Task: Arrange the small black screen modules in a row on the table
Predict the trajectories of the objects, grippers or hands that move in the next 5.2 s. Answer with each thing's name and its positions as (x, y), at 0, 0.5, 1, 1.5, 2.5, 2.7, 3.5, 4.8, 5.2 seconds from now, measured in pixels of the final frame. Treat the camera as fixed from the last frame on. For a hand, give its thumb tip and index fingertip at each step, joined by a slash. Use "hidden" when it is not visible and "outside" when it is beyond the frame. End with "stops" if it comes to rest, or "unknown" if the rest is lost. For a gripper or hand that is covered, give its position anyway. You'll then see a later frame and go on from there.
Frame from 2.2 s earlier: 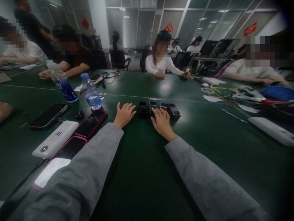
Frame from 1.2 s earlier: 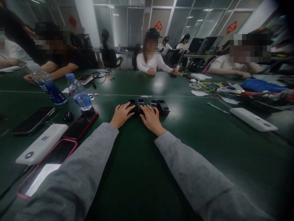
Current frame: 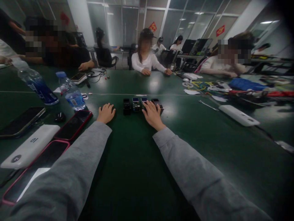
left hand: (114, 109)/(114, 106) (114, 109)/(114, 106) (114, 109)/(114, 106) (114, 110)/(114, 106) (123, 113)/(120, 107) (123, 113)/(120, 107) (122, 112)/(120, 107) (116, 105)/(116, 100) (116, 110)/(117, 106)
right hand: (145, 109)/(143, 103) (155, 109)/(157, 103) (153, 108)/(154, 103) (153, 108)/(154, 103) (139, 116)/(137, 109) (139, 117)/(136, 109) (145, 112)/(144, 106) (157, 106)/(156, 101) (155, 107)/(153, 103)

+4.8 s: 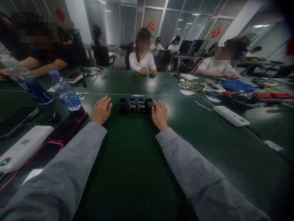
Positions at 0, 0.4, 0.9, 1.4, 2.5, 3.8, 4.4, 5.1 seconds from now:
left hand: (112, 105)/(112, 100) (113, 110)/(113, 106) stops
right hand: (154, 106)/(153, 101) (152, 107)/(150, 103) (153, 106)/(151, 102) (148, 110)/(148, 104) (147, 111)/(149, 104) (153, 108)/(156, 103) (156, 104)/(155, 103) unknown

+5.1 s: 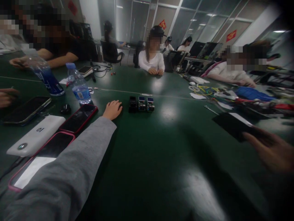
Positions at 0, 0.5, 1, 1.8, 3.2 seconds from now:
left hand: (121, 107)/(121, 103) (121, 107)/(121, 103) (120, 107)/(121, 103) (120, 99)/(121, 100) unknown

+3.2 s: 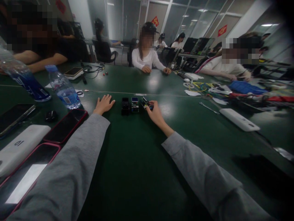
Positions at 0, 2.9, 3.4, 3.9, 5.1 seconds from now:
screen module with green circuit board: (146, 103) hidden hidden (271, 168) (271, 168)

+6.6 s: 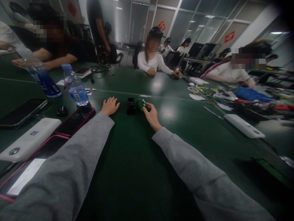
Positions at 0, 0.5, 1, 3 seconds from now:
screen module with green circuit board: (142, 104) (145, 104) (142, 104) (262, 194)
right hand: (143, 107)/(145, 103) (144, 108)/(148, 103) (145, 110)/(139, 104) (194, 152)/(204, 137)

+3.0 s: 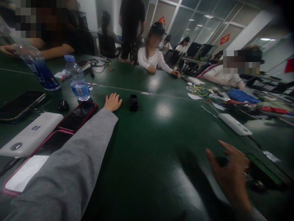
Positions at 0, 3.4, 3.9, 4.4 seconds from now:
black open module housing: (134, 103) hidden hidden (225, 160)

